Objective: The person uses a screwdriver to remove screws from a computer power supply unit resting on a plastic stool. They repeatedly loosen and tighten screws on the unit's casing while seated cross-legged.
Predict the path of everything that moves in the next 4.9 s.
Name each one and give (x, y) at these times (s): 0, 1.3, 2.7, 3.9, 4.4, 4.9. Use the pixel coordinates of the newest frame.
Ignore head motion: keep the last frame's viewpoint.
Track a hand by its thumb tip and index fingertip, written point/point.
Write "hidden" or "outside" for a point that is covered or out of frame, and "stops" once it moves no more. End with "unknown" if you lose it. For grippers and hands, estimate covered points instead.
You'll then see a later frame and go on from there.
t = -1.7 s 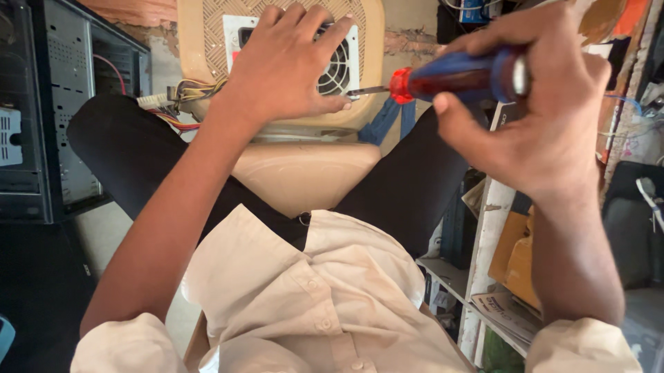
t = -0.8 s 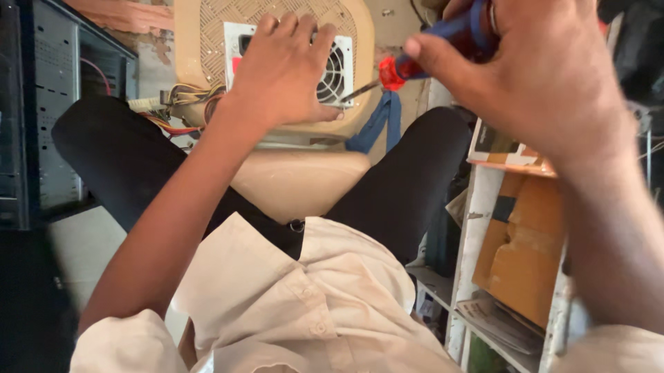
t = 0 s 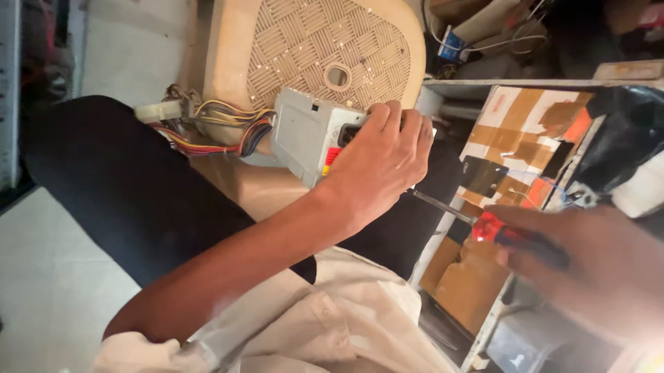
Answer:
blue and red screwdriver: (498, 232) (586, 234) (590, 233) (573, 247) (565, 232) (585, 246)
grey computer power supply with cables: (337, 143) (367, 130) (418, 195) stops
left hand: (397, 153)/(409, 120) (400, 186)/(430, 103) (517, 244)/(559, 190) (520, 249)/(544, 226) (501, 224)/(512, 184) (517, 239)/(538, 198)
right hand: (511, 257)/(496, 217) (601, 236)/(650, 203) (597, 277)/(657, 258) (601, 268)/(652, 261) (593, 302)/(660, 270) (619, 307)/outside

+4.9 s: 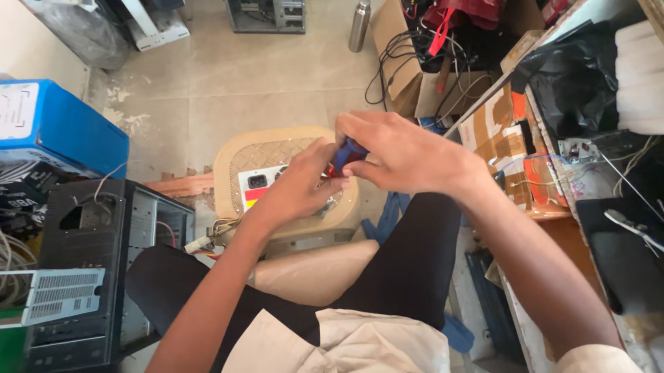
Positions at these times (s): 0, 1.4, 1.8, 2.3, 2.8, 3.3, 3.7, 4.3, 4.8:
blue and red screwdriver: (344, 159) (340, 170) (341, 163) (341, 159) (340, 159) (338, 173) (336, 165) (336, 162) (329, 168)
left hand: (348, 183)/(340, 156) (349, 185)/(341, 156) (347, 190)/(344, 166) (356, 184)/(341, 160) (345, 187)/(337, 151) (344, 192)/(338, 172) (345, 187)/(341, 159) (345, 185)/(339, 159) (344, 187)/(335, 172)
right hand: (350, 171)/(351, 141) (350, 186)/(339, 170) (326, 166)/(349, 139) (324, 171)/(353, 139) (339, 181)/(340, 143) (348, 186)/(336, 160) (322, 177)/(337, 147) (319, 173)/(338, 142) (336, 196)/(337, 182)

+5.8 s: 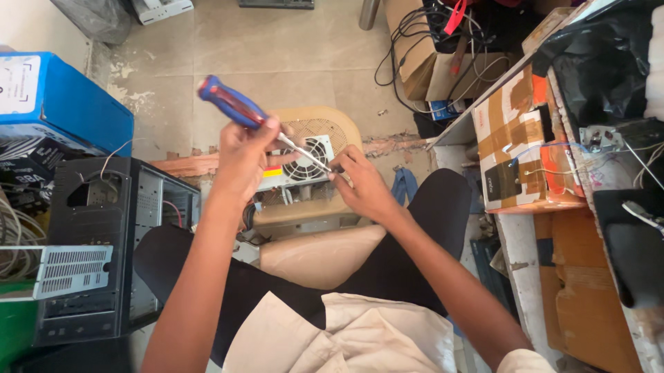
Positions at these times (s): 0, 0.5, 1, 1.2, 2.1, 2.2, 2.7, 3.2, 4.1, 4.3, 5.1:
blue and red screwdriver: (257, 120) (234, 188) (210, 222) (199, 229) (188, 226) (190, 225) (189, 227) (247, 129) (297, 126) (298, 135) (302, 139)
left hand: (274, 120)/(277, 123) (240, 188)/(249, 184) (210, 222)/(221, 215) (195, 228)/(210, 221) (180, 228)/(197, 225) (180, 228)/(197, 226) (182, 231)/(197, 229) (273, 146)/(266, 141) (303, 159)/(304, 130) (297, 168)/(304, 135) (313, 170)/(302, 150)
right hand: (333, 176)/(332, 168) (329, 177)/(330, 170) (342, 175)/(328, 168) (340, 170)/(326, 165) (583, 192)/(585, 187) (646, 202)/(648, 199) (661, 201)/(658, 201) (508, 138)/(509, 133) (278, 140)/(298, 95) (284, 146)/(298, 107) (284, 146)/(308, 112)

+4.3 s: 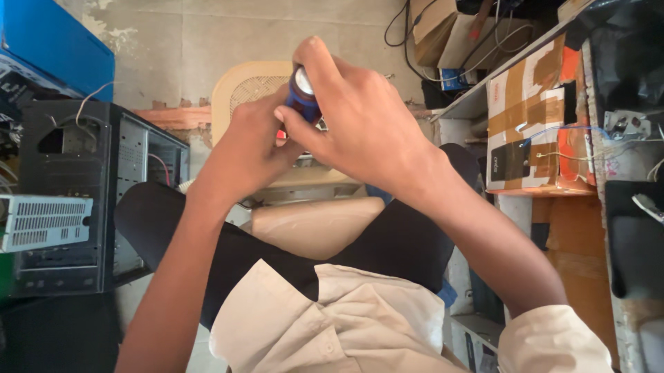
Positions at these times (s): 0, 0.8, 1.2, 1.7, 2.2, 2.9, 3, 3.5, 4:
blue and red screwdriver: (302, 102) (306, 107) (317, 159) (340, 172) (401, 130) (352, 117) (348, 118) (313, 119) (316, 121)
grey computer power supply with cables: (290, 137) (290, 137) (302, 189) (292, 188) (274, 141) (278, 131) (277, 132) (274, 131) (271, 133)
left hand: (297, 139)/(308, 101) (316, 143)/(304, 119) (322, 197)/(305, 152) (299, 237)/(297, 193) (262, 165)/(243, 121) (290, 161)/(254, 105) stops
right hand: (285, 114)/(306, 68) (285, 114)/(317, 74) (308, 160)/(319, 132) (341, 164)/(349, 137) (422, 107)/(434, 95) (370, 106)/(382, 86) (364, 106)/(376, 84) (327, 109)/(337, 79) (331, 108)/(345, 84)

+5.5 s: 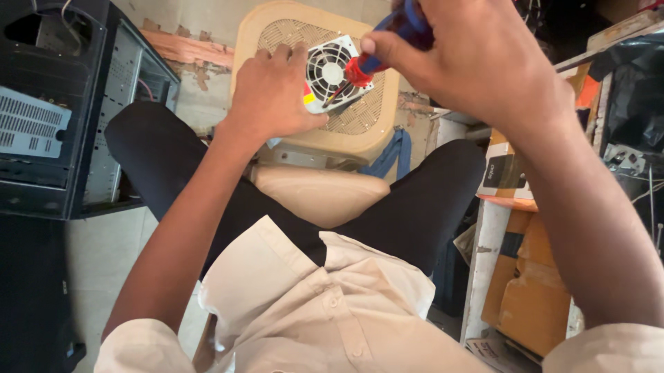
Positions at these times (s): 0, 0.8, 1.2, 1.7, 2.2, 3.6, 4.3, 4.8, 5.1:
blue and red screwdriver: hidden (361, 54) (358, 56) (375, 52) (371, 62) (384, 78) (374, 75) (351, 81) (350, 73)
left hand: (321, 117)/(298, 45) (320, 119)/(300, 43) (318, 121)/(298, 46) (351, 92)/(368, 46) (359, 95)/(363, 41) (360, 111)/(365, 101) (353, 112)/(354, 101) (351, 102)/(350, 79) (349, 107)/(350, 84)

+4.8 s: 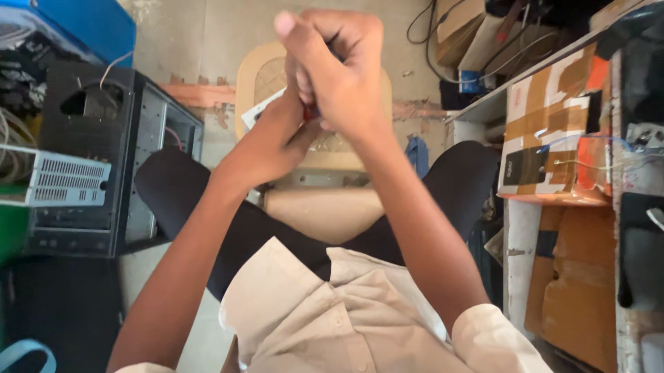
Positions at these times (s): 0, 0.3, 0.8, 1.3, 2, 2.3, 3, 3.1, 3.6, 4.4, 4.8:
blue and red screwdriver: (311, 109) (309, 102) (324, 87) (311, 99) (312, 101) (307, 102) (303, 101) (311, 101) (303, 101) (304, 99) (316, 115)
left hand: (322, 126)/(318, 107) (322, 131)/(319, 111) (322, 127)/(321, 115) (318, 127)/(318, 110) (319, 130)/(318, 111) (316, 130)/(318, 109) (321, 130)/(316, 98) (317, 132)/(320, 93) (321, 130)/(316, 114) (314, 126)/(311, 105) (324, 140)/(324, 129)
right hand: (292, 27)/(312, 75) (282, 46)/(306, 73) (286, 47)/(319, 78) (298, 43)/(310, 74) (302, 62)/(308, 78) (292, 64)/(299, 70) (300, 76)/(295, 60) (317, 78)/(313, 70) (309, 75)/(293, 62) (320, 65)/(298, 70) (310, 80)/(305, 104)

